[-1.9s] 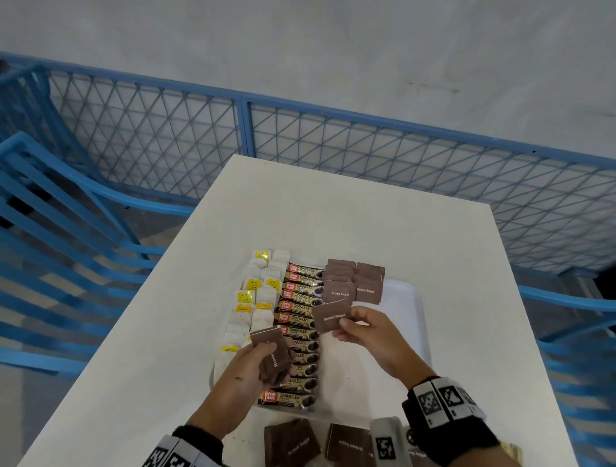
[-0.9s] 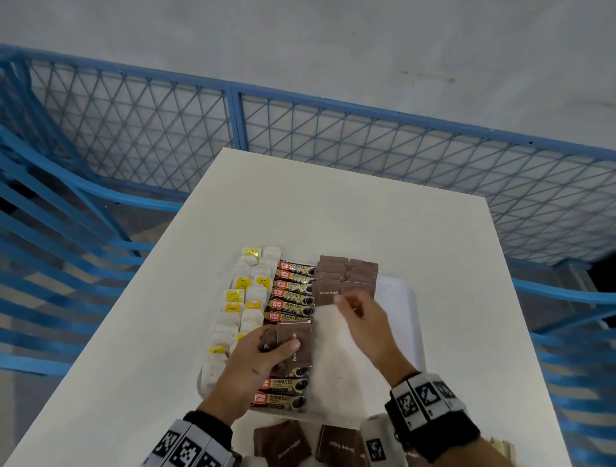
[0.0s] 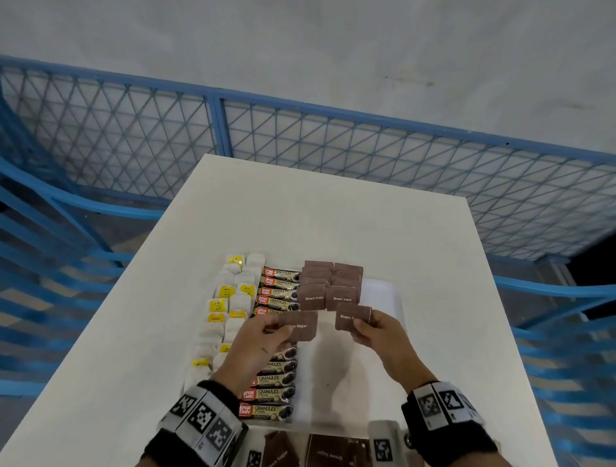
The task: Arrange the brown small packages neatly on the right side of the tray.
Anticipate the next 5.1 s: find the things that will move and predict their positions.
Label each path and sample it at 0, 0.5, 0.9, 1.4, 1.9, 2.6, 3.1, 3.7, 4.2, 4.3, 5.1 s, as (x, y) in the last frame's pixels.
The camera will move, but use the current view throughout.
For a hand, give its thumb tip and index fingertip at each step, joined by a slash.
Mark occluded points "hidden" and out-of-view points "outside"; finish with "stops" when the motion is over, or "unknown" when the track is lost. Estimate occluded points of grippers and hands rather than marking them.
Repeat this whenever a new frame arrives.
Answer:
brown sugar packet: (352, 318) (344, 302) (344, 302) (344, 307) stops
brown sugar packet: (299, 325) (316, 303) stops
bunch of brown sugar packets: (279, 451) (279, 451) (279, 451) (279, 451) (279, 456) (270, 443) (284, 449) (243, 448) (242, 431) (243, 426) (280, 430)
small stack of brown sugar packets: (329, 451) (329, 451) (329, 451) (329, 451) (322, 451) (330, 432) hidden hidden hidden hidden hidden
left hand: (290, 327)/(296, 319) (309, 304)/(307, 302) (309, 301)/(302, 289) (297, 342)/(298, 342) outside (277, 465)/(273, 451) (302, 456)/(306, 449) (253, 456)/(261, 431) (248, 429)/(255, 415) (248, 425)/(256, 411) (305, 438)/(300, 384)
right hand: (356, 322)/(350, 315) (348, 305)/(360, 306) (348, 304)/(361, 301) (351, 335)/(353, 336) outside/(322, 454) (335, 445)/(330, 424) (286, 465)/(301, 438) outside outside outside (297, 411)/(274, 404)

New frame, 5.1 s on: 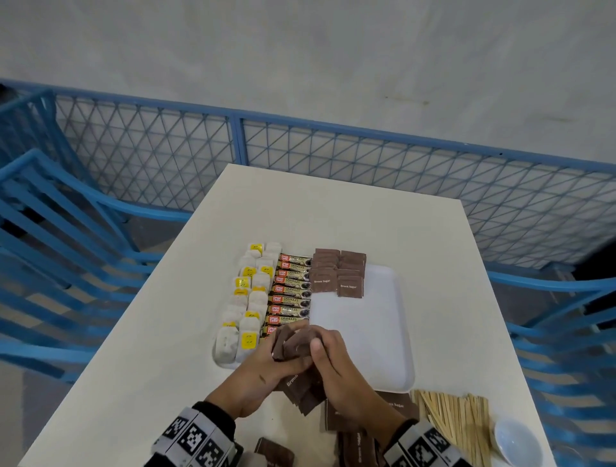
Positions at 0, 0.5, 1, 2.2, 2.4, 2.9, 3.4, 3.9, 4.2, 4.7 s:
bunch of brown sugar packets: (297, 366) (290, 362) (288, 371) (265, 327) (275, 334) (266, 326) (260, 324) stops
brown sugar packet: hidden hidden hidden (316, 304) (311, 302) (320, 289) (321, 280) stops
brown sugar packet: hidden hidden hidden hidden hidden hidden hidden hidden (271, 326) (294, 319)
left hand: (318, 359)/(314, 328) (311, 342)/(321, 337) (306, 359)/(315, 352) (277, 334)/(286, 308) (284, 349)/(295, 323) (274, 332)/(285, 311) (267, 327)/(276, 309) (270, 325)/(279, 304) (281, 325)/(283, 304) (273, 325)/(283, 309)
right hand: (311, 340)/(293, 338) (284, 346)/(287, 304) (277, 374)/(271, 327) (330, 314)/(319, 312) (326, 314)/(319, 311) (329, 305)/(332, 303) (330, 289)/(337, 286) (320, 280)/(327, 279) (279, 320)/(290, 320) (300, 325)/(300, 325)

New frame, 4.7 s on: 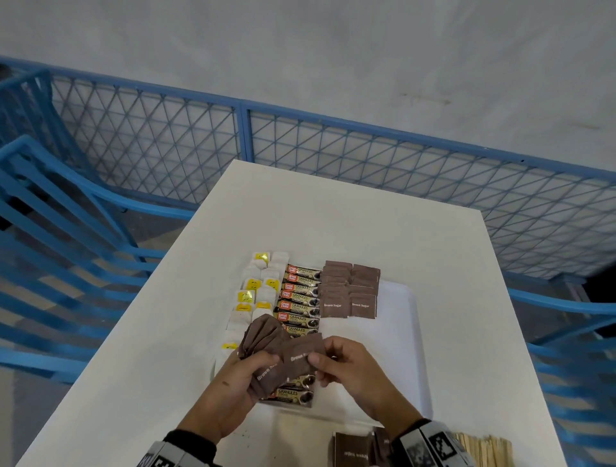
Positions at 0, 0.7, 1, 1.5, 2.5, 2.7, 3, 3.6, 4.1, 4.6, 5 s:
bunch of brown sugar packets: (266, 352) (264, 347) (262, 347) (266, 347) (271, 352) (273, 351) (273, 352) (275, 353) (273, 354) (284, 351) (285, 355)
brown sugar packet: (304, 354) (351, 306) (334, 306) (334, 313) stops
brown sugar packet: hidden hidden hidden hidden (349, 324) (376, 311) (366, 305) (364, 309) (364, 307) stops
left hand: (280, 361)/(291, 338) (274, 347)/(285, 330) (273, 349)/(283, 331) (280, 350)/(286, 333) (283, 350)/(287, 330) (284, 351)/(282, 322) (285, 351)/(284, 323) (287, 353)/(284, 323) (286, 354)/(282, 325) (298, 352)/(295, 322) (297, 355)/(303, 332)
right hand: (310, 358)/(310, 358) (358, 312)/(364, 310) (343, 310)/(349, 309) (341, 311)/(351, 317) (353, 337)/(352, 332) (379, 322)/(378, 320) (371, 313)/(372, 314) (367, 314)/(376, 319) (376, 306)/(382, 300) (355, 303)/(357, 306) (316, 352)/(317, 346)

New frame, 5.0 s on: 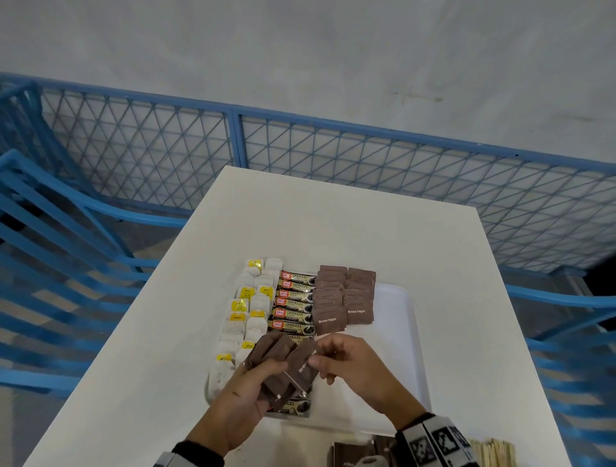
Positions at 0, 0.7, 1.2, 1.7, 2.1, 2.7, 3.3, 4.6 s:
bunch of brown sugar packets: (278, 366) (274, 368) (278, 367) (274, 376) (263, 375) (268, 371) (276, 379) (278, 376)
brown sugar packet: (303, 360) (361, 319) (359, 320) (358, 320) (358, 320) (358, 320) (358, 320) hidden
brown sugar packet: hidden hidden hidden (297, 362) (334, 328) (329, 327) stops
brown sugar packet: hidden hidden hidden hidden hidden hidden (295, 362) (357, 324)
left hand: (291, 366)/(296, 342) (300, 386)/(296, 345) (295, 377)/(300, 346) (288, 369)/(295, 353) (273, 375)/(279, 355) (285, 376)/(289, 350) (297, 384)/(298, 358) (295, 382)/(295, 358)
right hand: (310, 361)/(311, 355) (368, 324)/(371, 323) (359, 318)/(370, 317) (302, 374)/(309, 369) (343, 338)/(336, 337) (336, 332)/(349, 327) (302, 367)/(301, 365) (346, 323)/(354, 323)

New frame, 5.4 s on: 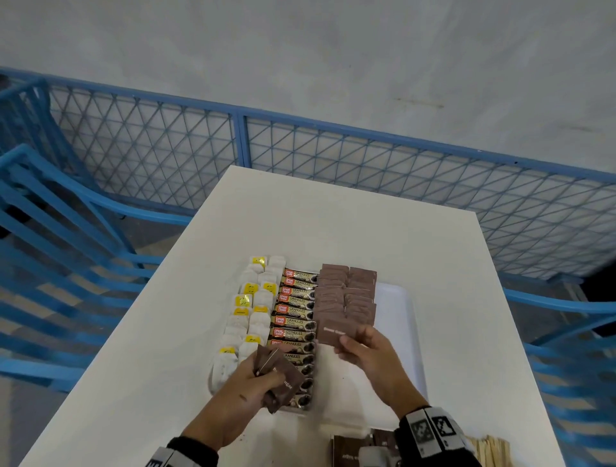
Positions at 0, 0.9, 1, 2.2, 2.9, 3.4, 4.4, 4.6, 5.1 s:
bunch of brown sugar packets: (277, 376) (277, 364) (278, 364) (264, 371) (262, 371) (275, 364) hidden hidden hidden
brown sugar packet: (336, 332) (357, 329) (357, 330) (357, 330) (357, 330) (357, 330) hidden hidden hidden
brown sugar packet: hidden hidden hidden (298, 350) (330, 335) (330, 333) (330, 333) (330, 333) hidden
brown sugar packet: hidden hidden hidden hidden hidden hidden (369, 343) (374, 337) (360, 334)
brown sugar packet: hidden hidden hidden hidden hidden hidden (306, 362) (321, 350) (332, 346)
left hand: (284, 380)/(295, 349) (289, 381)/(291, 350) (290, 380)/(292, 348) (276, 367)/(285, 349) (268, 370)/(274, 351) (281, 367)/(278, 354) (300, 354)/(302, 350) (311, 352)/(316, 338) (323, 342)/(322, 338)
right hand: (342, 340)/(342, 333) (358, 331)/(377, 320) (346, 327)/(355, 321) (299, 366)/(295, 355) (336, 341)/(343, 343) (313, 341)/(312, 356) (374, 344)/(367, 343) (375, 344)/(375, 343) (366, 340)/(374, 334)

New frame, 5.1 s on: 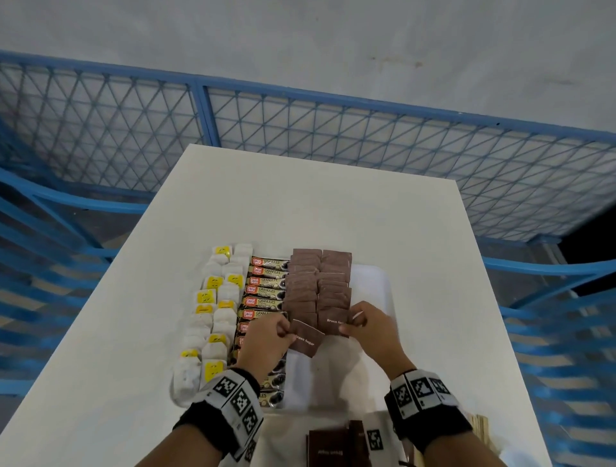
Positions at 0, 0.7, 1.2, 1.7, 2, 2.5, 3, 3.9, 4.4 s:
bunch of brown sugar packets: hidden hidden outside outside outside (297, 441) (337, 458) (282, 428) (255, 411)
small stack of brown sugar packets: (327, 448) (327, 448) (327, 453) (318, 435) (321, 435) hidden hidden hidden hidden
handful of brown sugar packets: (374, 442) (374, 442) (374, 442) (374, 442) (374, 442) (367, 466) (368, 460) (360, 407) (296, 396)
left hand: (295, 335)/(291, 332) (281, 344)/(281, 345) outside outside (309, 440)/(327, 440) (301, 440)/(316, 434) outside/(344, 433) (291, 446)/(303, 419) (274, 384)/(306, 376)
right hand: (341, 328)/(349, 321) (350, 336)/(352, 332) outside/(314, 429) (315, 453)/(314, 437) (320, 458)/(333, 441) outside/(366, 455) (371, 466)/(360, 428) (352, 417)/(353, 405) (288, 399)/(288, 367)

